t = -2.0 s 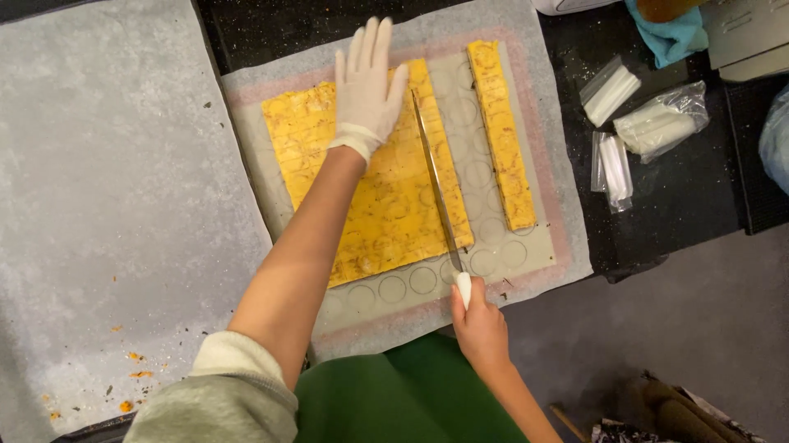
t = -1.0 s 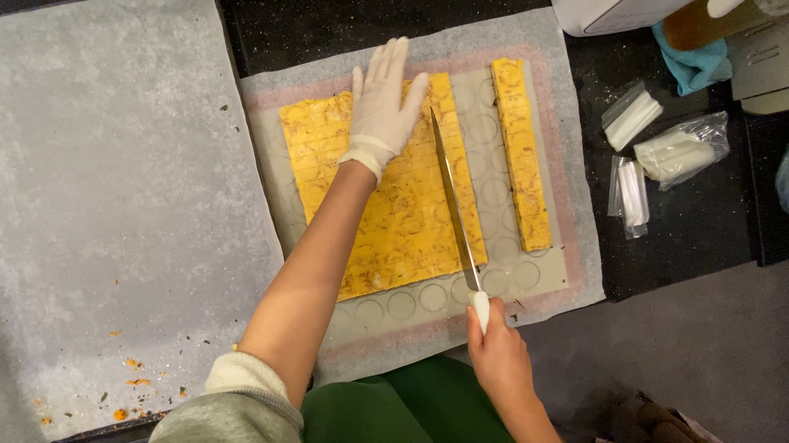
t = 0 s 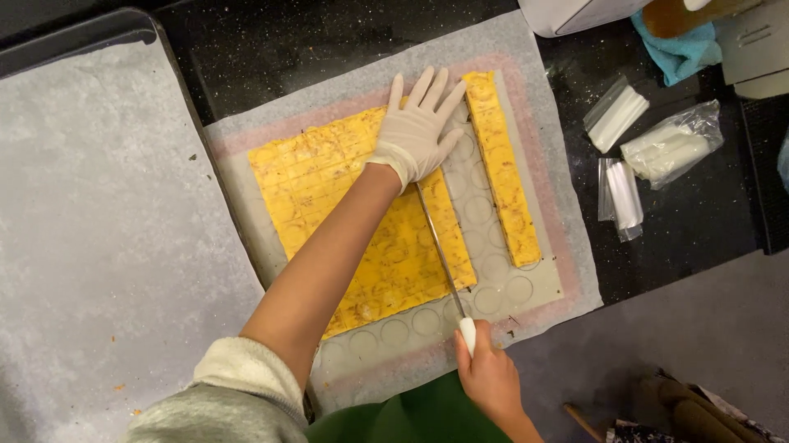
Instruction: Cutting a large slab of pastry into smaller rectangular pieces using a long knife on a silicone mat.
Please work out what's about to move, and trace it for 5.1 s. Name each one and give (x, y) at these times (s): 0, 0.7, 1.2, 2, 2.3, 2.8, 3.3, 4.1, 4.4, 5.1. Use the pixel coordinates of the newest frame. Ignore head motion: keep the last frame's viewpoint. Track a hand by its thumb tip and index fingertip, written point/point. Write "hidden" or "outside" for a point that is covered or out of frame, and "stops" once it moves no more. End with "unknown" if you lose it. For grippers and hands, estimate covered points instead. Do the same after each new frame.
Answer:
long knife with white handle: (443, 258) (442, 254) (440, 253) (421, 195) (423, 200) (420, 204) (431, 205) (434, 227) (430, 213) (443, 251)
left hand: (463, 128)/(464, 83) (462, 126)/(466, 83) (415, 110)/(405, 63) (391, 141)/(376, 100) (424, 79)/(399, 29) (420, 80)/(409, 34) (392, 153)/(377, 114) stops
right hand: (455, 340)/(470, 332) (454, 334)/(468, 329) (454, 333)/(466, 326) (438, 267)/(453, 265) (436, 270)/(450, 265) (434, 276)/(449, 273) (449, 279)/(462, 274) (449, 307)/(463, 299) (445, 296)/(461, 291) (461, 341)/(477, 331)

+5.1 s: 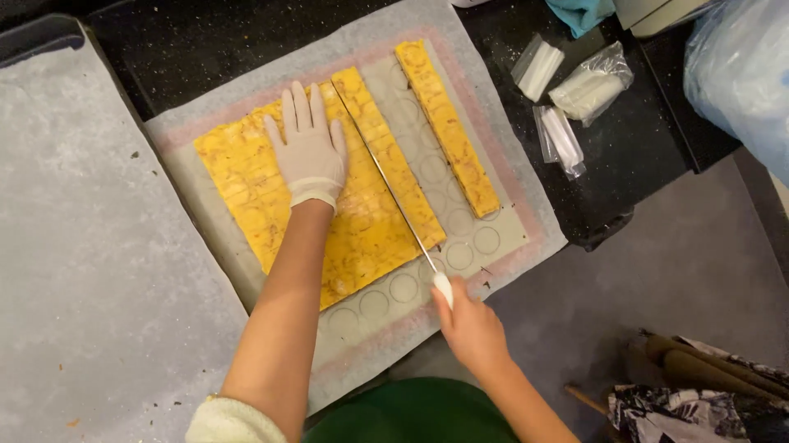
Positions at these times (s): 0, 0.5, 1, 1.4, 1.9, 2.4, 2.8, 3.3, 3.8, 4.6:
long knife with white handle: (401, 212) (391, 188) (397, 205) (384, 187) (374, 166) (377, 172) (445, 288) (377, 177) (429, 238) (404, 165)
yellow pastry strip: (390, 158) (390, 158) (390, 158) (390, 158) (390, 158) (390, 158) (390, 158) (390, 158) (397, 155) (412, 138)
left hand: (337, 121)/(314, 86) (344, 125)/(318, 91) (338, 125)/(312, 89) (334, 127)/(309, 92) (336, 128)/(313, 94) (335, 126)/(310, 90) (336, 125)/(310, 90) (336, 128)/(312, 93) (328, 119)/(299, 84) (304, 193)/(267, 151)
right hand: (433, 293)/(448, 285) (417, 258)/(425, 239) (429, 289)/(445, 272) (418, 265)/(432, 260) (404, 229)/(418, 223) (404, 229)/(417, 233) (457, 326)/(468, 316) (401, 247)/(419, 234) (458, 307)/(473, 304) (431, 229)/(445, 234)

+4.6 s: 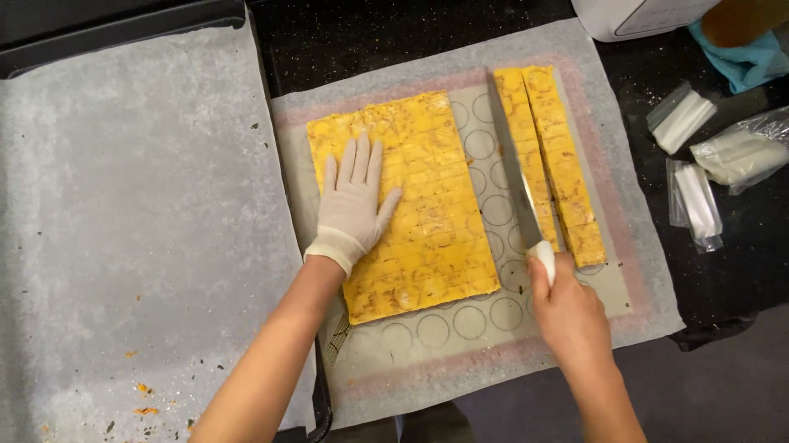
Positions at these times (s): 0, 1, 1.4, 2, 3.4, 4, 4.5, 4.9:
long knife with white handle: (518, 187) (469, 239) (470, 238) (467, 237) (467, 261) (466, 258) stops
left hand: (403, 194)/(379, 145) (423, 226)/(402, 170) (423, 224)/(401, 170) (423, 224)/(401, 169) (505, 149)/(489, 102) (504, 152)/(492, 105) (507, 151)/(497, 100) (507, 150)/(498, 100)
right hand: (535, 263)/(545, 274) (493, 340)/(498, 347) (494, 338)/(499, 348) (488, 343)/(498, 338) (478, 348)/(494, 347) (475, 349)/(494, 342) stops

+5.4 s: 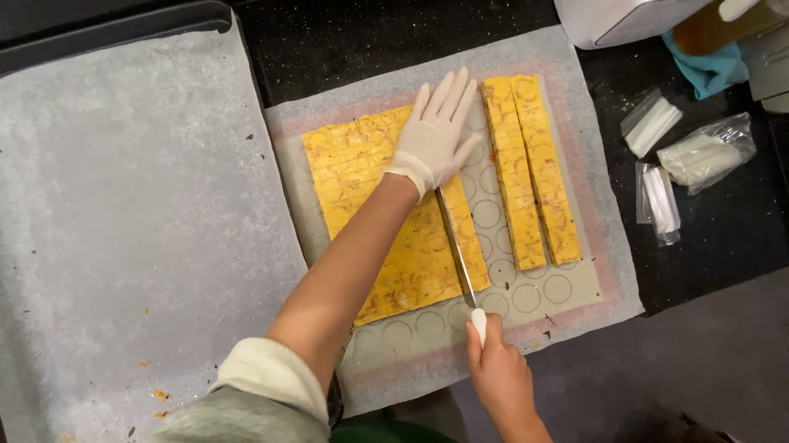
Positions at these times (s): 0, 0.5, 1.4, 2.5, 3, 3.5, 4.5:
long knife with white handle: (455, 249) (451, 246) (453, 245) (423, 171) (422, 168) (421, 179) (428, 187)
left hand: (474, 130)/(465, 77) (399, 122)/(393, 90) (397, 121)/(394, 96) (394, 122)/(389, 104) (367, 64)/(364, 34) (440, 79)/(432, 37) (404, 130)/(389, 90)
right hand: (463, 332)/(478, 328) (464, 335)/(477, 329) (471, 341)/(483, 335) (441, 255)/(453, 257) (435, 250)/(454, 252) (431, 252)/(449, 258) (440, 265)/(461, 265)

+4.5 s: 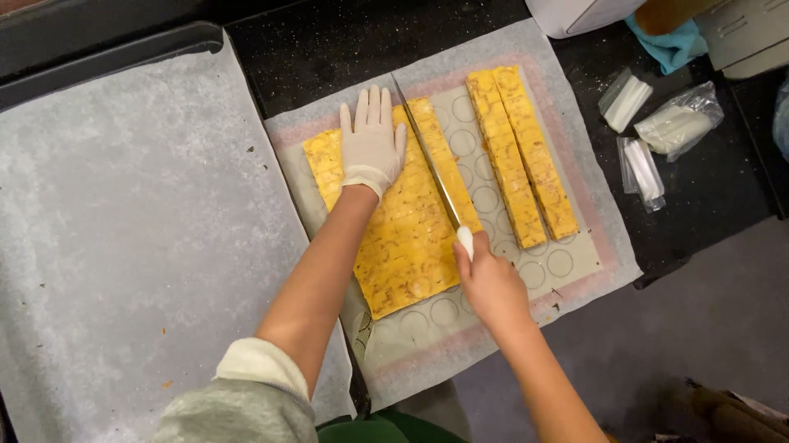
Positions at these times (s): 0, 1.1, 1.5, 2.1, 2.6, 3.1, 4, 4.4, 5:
long knife with white handle: (436, 176) (431, 182) (461, 247) (443, 207) (433, 176) (485, 319) (473, 285) (444, 196) (456, 236)
left hand: (406, 127)/(389, 92) (397, 132)/(378, 96) (400, 129)/(380, 95) (399, 130)/(381, 96) (400, 129)/(381, 95) (387, 111)/(366, 80) (412, 205)/(392, 160) stops
right hand: (456, 246)/(475, 246) (449, 260)/(466, 259) (480, 326)/(491, 335) (472, 281)/(470, 299) (459, 227)/(460, 250) (509, 374)/(511, 394) (494, 340)/(496, 356) (466, 256)/(467, 286) (480, 298)/(482, 312)

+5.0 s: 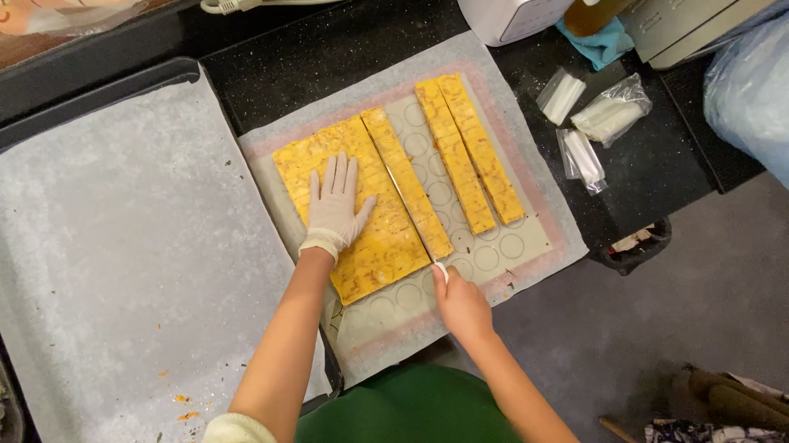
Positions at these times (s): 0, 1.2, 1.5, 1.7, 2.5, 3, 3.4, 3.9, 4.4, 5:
long knife with white handle: (413, 221) (370, 138) (433, 264) (403, 198) (375, 145) (437, 263) (432, 262) (432, 257) (437, 196) (383, 219)
yellow pastry strip: (407, 183) (407, 183) (407, 183) (407, 183) (407, 183) (407, 183) (407, 183) (407, 183) (436, 165) (428, 166)
left hand: (375, 199)/(356, 162) (375, 198)/(355, 162) (375, 200)/(355, 162) (373, 197)/(355, 161) (371, 197)/(353, 161) (453, 210)/(430, 169) (444, 195)/(425, 160) (435, 193)/(413, 157) (383, 205)/(361, 173) (357, 230)/(340, 196)
right hand: (435, 273)/(442, 288) (394, 196)/(407, 216) (447, 296)/(455, 323) (419, 239)/(430, 268) (401, 198)/(409, 233) (456, 313)/(461, 331) (452, 305)/(457, 325) (458, 307)/(465, 319) (457, 249)/(464, 271) (417, 288)/(421, 284)

